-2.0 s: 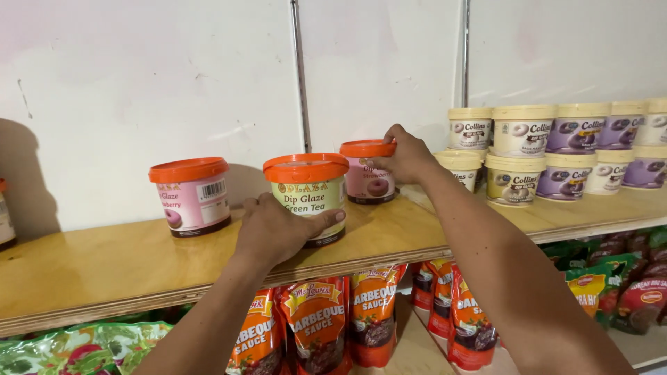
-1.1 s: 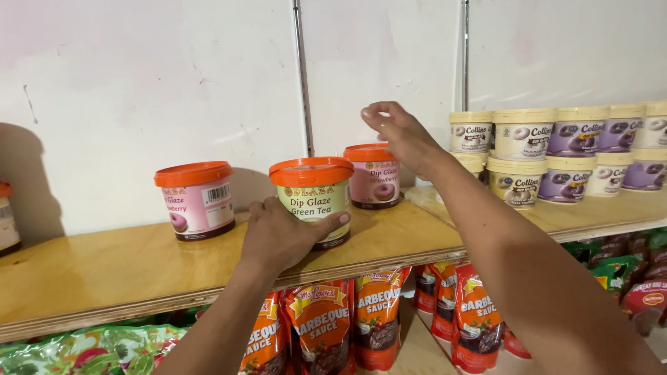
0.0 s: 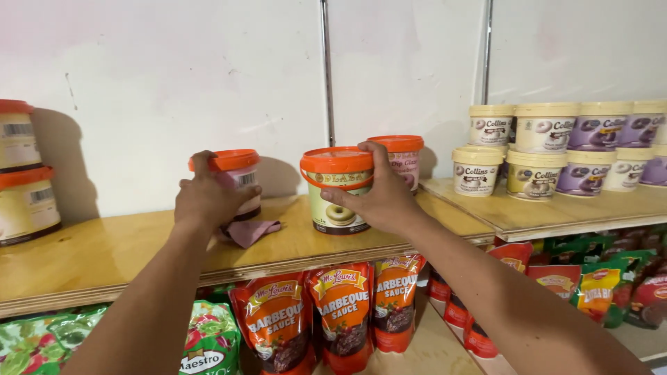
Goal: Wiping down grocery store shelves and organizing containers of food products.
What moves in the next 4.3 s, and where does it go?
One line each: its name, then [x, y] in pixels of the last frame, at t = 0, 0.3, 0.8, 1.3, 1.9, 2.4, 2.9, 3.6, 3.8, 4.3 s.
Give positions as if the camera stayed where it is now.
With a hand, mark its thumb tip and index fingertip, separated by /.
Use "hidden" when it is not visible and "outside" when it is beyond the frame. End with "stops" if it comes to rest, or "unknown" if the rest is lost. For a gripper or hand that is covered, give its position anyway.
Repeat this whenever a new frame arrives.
pink strawberry glaze tub: [229, 185] [230, 184] [271, 78] [380, 86] [405, 111] [392, 109] stops
pink-purple cleaning cloth: [250, 231] [247, 227] [261, 168] [327, 181] [285, 224] [297, 231] stops
left hand: [261, 192]/[204, 150] [248, 177]/[197, 164] [295, 62]/[228, 49] [383, 80]/[337, 53] [264, 137]/[259, 162] [297, 183]/[287, 199] [299, 191]/[286, 205] [298, 210]/[288, 212] stops
right hand: [327, 196]/[364, 145] [333, 176]/[366, 133] [291, 138]/[332, 60] [353, 135]/[424, 46] [388, 142]/[445, 87] [389, 133]/[421, 101] [378, 131]/[401, 114] [375, 135]/[395, 116] [377, 138]/[391, 126] [322, 179]/[356, 135]

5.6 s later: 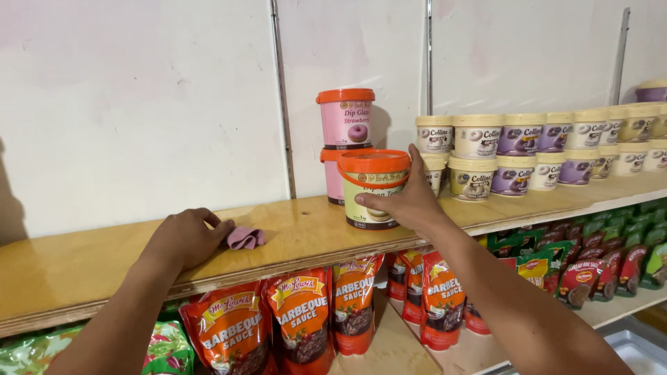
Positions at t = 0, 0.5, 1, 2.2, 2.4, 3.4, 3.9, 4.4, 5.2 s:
pink-purple cleaning cloth: [245, 239] [246, 238] [245, 237] [51, 259] [55, 253] [66, 256] [61, 265] [61, 265] [107, 260]
yellow tub of white glaze: hidden hidden hidden outside outside outside [61, 160] [233, 161] [372, 117]
left hand: [232, 225]/[216, 229] [231, 224]/[216, 229] [230, 224]/[215, 228] outside outside outside [83, 208]/[1, 178] [241, 226]/[176, 169] [228, 237]/[193, 230]
right hand: [360, 198]/[415, 146] [359, 199]/[411, 151] [366, 196]/[422, 152] [132, 268]/[176, 242] [135, 266]/[176, 243] [148, 260]/[182, 239] [167, 212]/[184, 172] [197, 164]/[300, 129] [358, 125]/[416, 81]

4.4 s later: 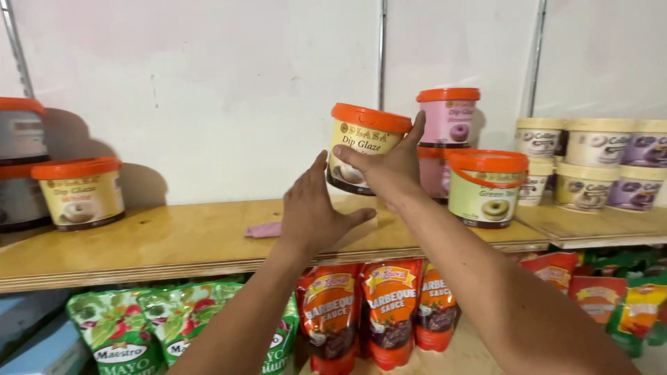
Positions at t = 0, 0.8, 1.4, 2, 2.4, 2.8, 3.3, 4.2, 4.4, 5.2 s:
pink-purple cleaning cloth: [266, 229] [269, 226] [267, 228] [295, 222] [310, 213] [98, 232] [85, 236] outside [75, 245] [110, 230]
yellow tub of white glaze: [367, 149] [501, 111] [494, 111] stops
left hand: [370, 210]/[317, 153] [348, 219]/[312, 209] [329, 214]/[308, 211] [269, 196]/[272, 194] outside outside outside outside outside [153, 186]/[166, 202]
right hand: [339, 149]/[428, 121] [488, 119]/[556, 74] [508, 110]/[573, 71] [307, 229]/[305, 192] [336, 213]/[331, 212] [134, 228]/[167, 228] [163, 235]/[173, 237] [44, 275]/outside [185, 248]/[152, 250] [197, 255]/[201, 240]

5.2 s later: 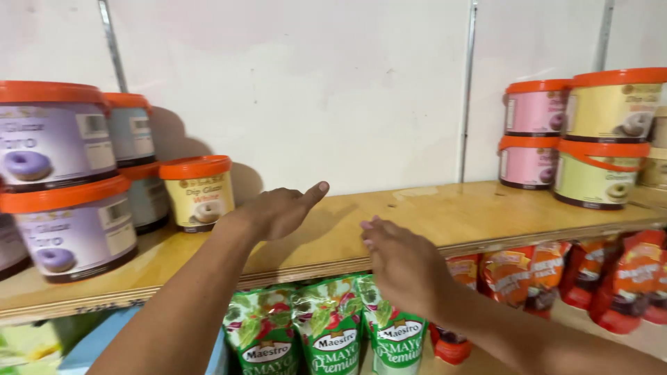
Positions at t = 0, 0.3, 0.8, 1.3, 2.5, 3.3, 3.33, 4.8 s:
pink-purple cleaning cloth: [368, 226] [276, 197] [227, 234] [293, 266] hidden [232, 229] [235, 228] hidden
yellow tub of white glaze: [200, 194] [200, 194] [200, 194] [200, 194] [200, 194] [190, 186] [193, 183] [479, 164]
left hand: [324, 186]/[302, 203] [198, 242]/[214, 234] [166, 209]/[167, 200] [169, 203]/[171, 212] [206, 207]/[196, 225] [221, 241]/[208, 237] [220, 240]/[207, 234] [313, 218]/[311, 224]
right hand: [377, 250]/[369, 237] [285, 198]/[272, 199] [217, 237]/[244, 246] [323, 297]/[289, 287] [363, 208]/[389, 209] [192, 178]/[206, 160] [198, 176]/[212, 159] [491, 153]/[498, 137]

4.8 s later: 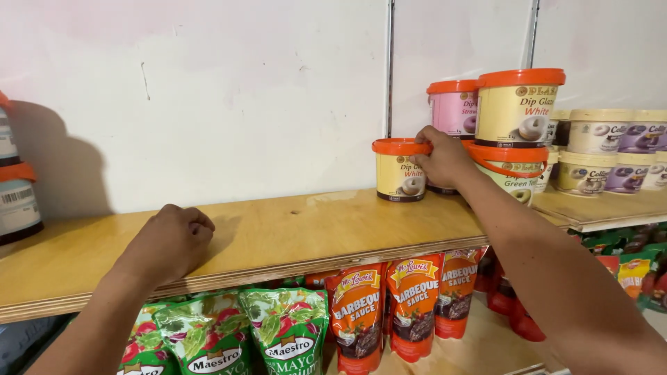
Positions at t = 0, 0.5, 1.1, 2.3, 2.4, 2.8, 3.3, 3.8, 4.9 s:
pink-purple cleaning cloth: hidden [192, 225] hidden [187, 254] [209, 251] [344, 231] [386, 230] hidden hidden
purple taro glaze tub: outside outside outside outside outside [201, 70] [376, 98] [422, 113] [415, 113]
left hand: [202, 229]/[207, 234] [200, 230]/[204, 233] [216, 219]/[206, 203] outside outside [252, 83]/[121, 7] [410, 103]/[334, 65] [443, 120]/[390, 84] [438, 136]/[380, 119]
right hand: [412, 160]/[421, 142] [409, 161]/[416, 146] [296, 210]/[305, 161] [202, 242]/[203, 244] [222, 236]/[223, 238] [341, 220]/[354, 219] [388, 219]/[402, 224] [386, 229]/[382, 222] [393, 228]/[399, 214]

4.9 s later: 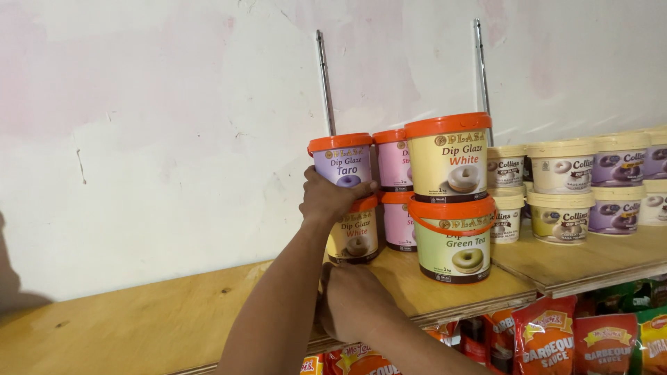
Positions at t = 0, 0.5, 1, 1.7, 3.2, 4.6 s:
pink-purple cleaning cloth: hidden [313, 302] [232, 289] [197, 312] [407, 281] [420, 218]
purple taro glaze tub: outside outside outside outside [344, 258] [355, 253]
left hand: [375, 188]/[317, 173] [235, 217]/[206, 200] outside outside [367, 260]/[299, 209] [377, 301]/[320, 256]
right hand: [316, 312]/[329, 290] [307, 288]/[333, 291] [204, 296]/[233, 292] [163, 330]/[195, 324] [328, 232]/[351, 217] [402, 133]/[394, 122]

